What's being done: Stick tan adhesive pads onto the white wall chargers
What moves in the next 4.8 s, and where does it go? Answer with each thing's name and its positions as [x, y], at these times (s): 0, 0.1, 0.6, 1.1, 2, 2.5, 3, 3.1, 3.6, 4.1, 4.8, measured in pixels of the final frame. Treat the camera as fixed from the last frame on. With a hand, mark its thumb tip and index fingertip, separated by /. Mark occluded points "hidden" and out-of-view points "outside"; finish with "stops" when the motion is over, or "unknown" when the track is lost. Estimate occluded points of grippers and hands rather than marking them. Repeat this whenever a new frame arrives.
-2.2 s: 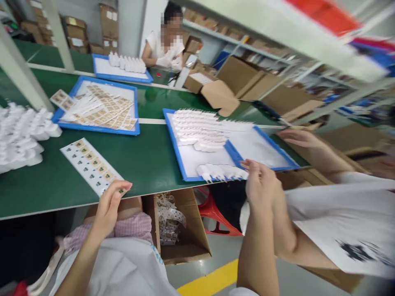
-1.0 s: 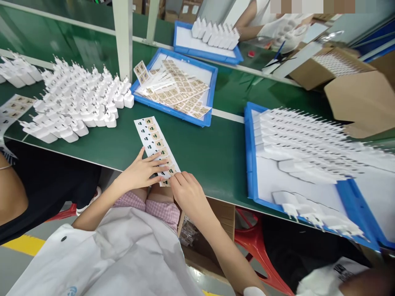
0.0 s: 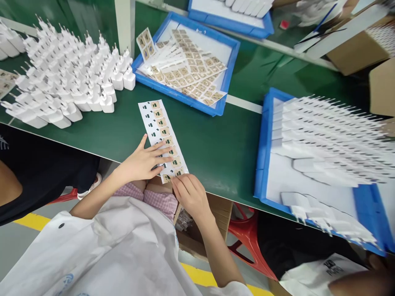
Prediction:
white backing sheet of tan pads: [162, 140] [164, 139] [169, 134] stops
white wall charger: hidden hidden [105, 99] [130, 122] [185, 199] [187, 202] [188, 201] [189, 201] [189, 199] [190, 195] [184, 196]
tan adhesive pad: [177, 174] [178, 178] [185, 187] [191, 180] [192, 206] [192, 205] [193, 204] [193, 204] [193, 203] [190, 195] [184, 197]
left hand: [161, 165]/[173, 160] [160, 165]/[173, 160] [116, 122]/[131, 117] [133, 131]/[132, 119] [195, 238]/[205, 194] [196, 232]/[206, 196] [198, 230]/[206, 195] [199, 230]/[206, 195] [200, 226]/[207, 194] [192, 209]/[200, 189] [187, 223]/[193, 194]
right hand: [174, 180]/[168, 182] [175, 184]/[168, 186] [190, 187]/[190, 193] [194, 182]/[190, 192] [204, 209]/[201, 227] [202, 209]/[200, 225] [201, 207]/[201, 224] [201, 206]/[202, 224] [200, 204]/[201, 221] [196, 196]/[200, 212] [187, 183]/[195, 202]

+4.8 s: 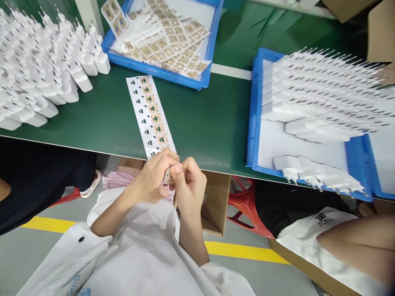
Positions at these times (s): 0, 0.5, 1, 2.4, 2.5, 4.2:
left hand: [168, 199]/[179, 171] [155, 184]/[173, 169] [146, 166]/[168, 170] [146, 159]/[175, 174] [158, 160]/[179, 169] [158, 141]/[161, 137]
right hand: [170, 162]/[183, 179] [161, 187]/[177, 184] [170, 185]/[174, 184] [190, 178]/[195, 175] [184, 181]/[189, 177] [386, 198]/[330, 192]

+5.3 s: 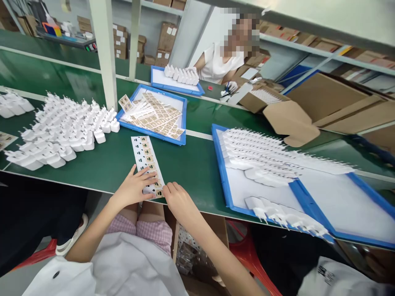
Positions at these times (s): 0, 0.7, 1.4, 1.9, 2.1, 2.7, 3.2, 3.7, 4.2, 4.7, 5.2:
white wall charger: hidden [101, 134] [157, 200] [162, 218] [168, 210] [173, 216] [163, 212] stops
tan adhesive pad: [159, 192] [163, 202] [176, 202] [181, 213] [190, 205] [207, 205] [169, 218] [169, 219] [169, 218] [169, 217] [167, 215]
left hand: [155, 194]/[158, 180] [107, 148]/[117, 143] [162, 210]/[159, 190] [178, 242]/[162, 205] [172, 234]/[173, 201] [176, 230]/[177, 207] [170, 231]/[174, 204] [171, 234]/[174, 205] [172, 234]/[174, 205] [173, 234]/[175, 205] [169, 229]/[172, 205]
right hand: [171, 191]/[164, 197] [172, 203]/[171, 212] [182, 204]/[180, 217] [186, 212]/[185, 229] [192, 208]/[190, 225] [206, 210]/[201, 225] [176, 221]/[176, 233] [175, 221]/[175, 234] [174, 221]/[175, 233] [175, 220]/[175, 233] [171, 217]/[173, 231]

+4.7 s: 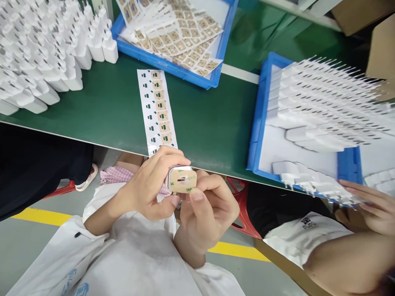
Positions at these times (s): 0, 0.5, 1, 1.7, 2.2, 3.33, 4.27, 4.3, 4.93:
white wall charger: [177, 176] [176, 176] [175, 173] [171, 179] [169, 170] [175, 176] [187, 172] [190, 170] [239, 186]
tan adhesive pad: [183, 181] [179, 177] [176, 173] [172, 179] [170, 170] [176, 176] hidden hidden hidden
left hand: [189, 204]/[196, 167] [184, 200]/[191, 167] [160, 170]/[184, 169] [154, 196]/[181, 173] [159, 161]/[173, 168] [168, 162]/[175, 173] [177, 159]/[189, 165] [181, 160]/[192, 163] [260, 199]/[242, 176]
right hand: [193, 186]/[189, 199] [186, 181]/[186, 196] [166, 172]/[180, 186] [177, 168]/[187, 186] [165, 177]/[177, 182] [178, 181]/[175, 189] unknown

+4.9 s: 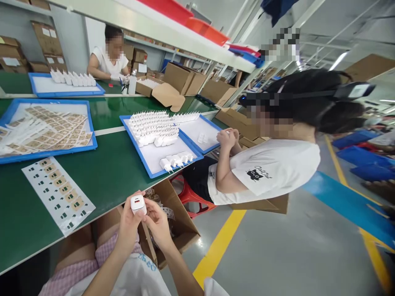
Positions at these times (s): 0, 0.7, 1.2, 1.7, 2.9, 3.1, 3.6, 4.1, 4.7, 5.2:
white backing sheet of tan pads: [57, 194] [57, 194] [57, 194] [59, 195] [41, 210] [34, 208] stops
white wall charger: [138, 205] [171, 183] [196, 156] hidden hidden hidden hidden hidden hidden hidden
white wall charger: hidden hidden hidden hidden hidden hidden outside [35, 248] [71, 246] [52, 256]
tan adhesive pad: hidden hidden hidden hidden [72, 212] [78, 206] [75, 212] [50, 246] [87, 205] [68, 232]
left hand: [141, 207]/[139, 195] [147, 201]/[149, 189] [74, 232]/[85, 226] [76, 207]/[76, 190] [71, 217]/[68, 194] outside outside [46, 256]/[39, 233] [84, 255]/[68, 241] [59, 277]/[61, 235]
right hand: [139, 214]/[139, 202] [183, 185]/[180, 195] [197, 148]/[201, 146] [144, 163]/[145, 164] [76, 209]/[84, 212] [76, 205]/[89, 209] [72, 214]/[89, 216] [47, 246]/[65, 252] [84, 214]/[93, 226] [66, 234]/[76, 248]

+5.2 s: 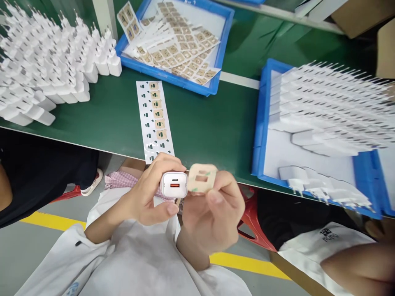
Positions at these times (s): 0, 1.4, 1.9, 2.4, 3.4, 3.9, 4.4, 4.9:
white wall charger: [174, 185] [171, 183] [172, 181] [170, 174] [166, 171] [162, 176] [168, 179] [169, 178]
tan adhesive pad: [202, 178] [177, 189] [177, 183] [172, 175] [167, 171] [163, 176] [169, 179] [170, 178]
left hand: [181, 212]/[187, 173] [181, 203]/[186, 177] [180, 207]/[187, 175] [176, 181]/[181, 171] [163, 177]/[171, 168] [148, 157]/[168, 178] [160, 157]/[171, 186] [163, 154]/[169, 184]
right hand: [207, 182]/[203, 200] [185, 196]/[183, 208] [183, 190]/[182, 202] [172, 178]/[180, 193] [166, 173]/[177, 185] [168, 191]/[167, 190] [165, 188]/[165, 195] [168, 186]/[167, 192]

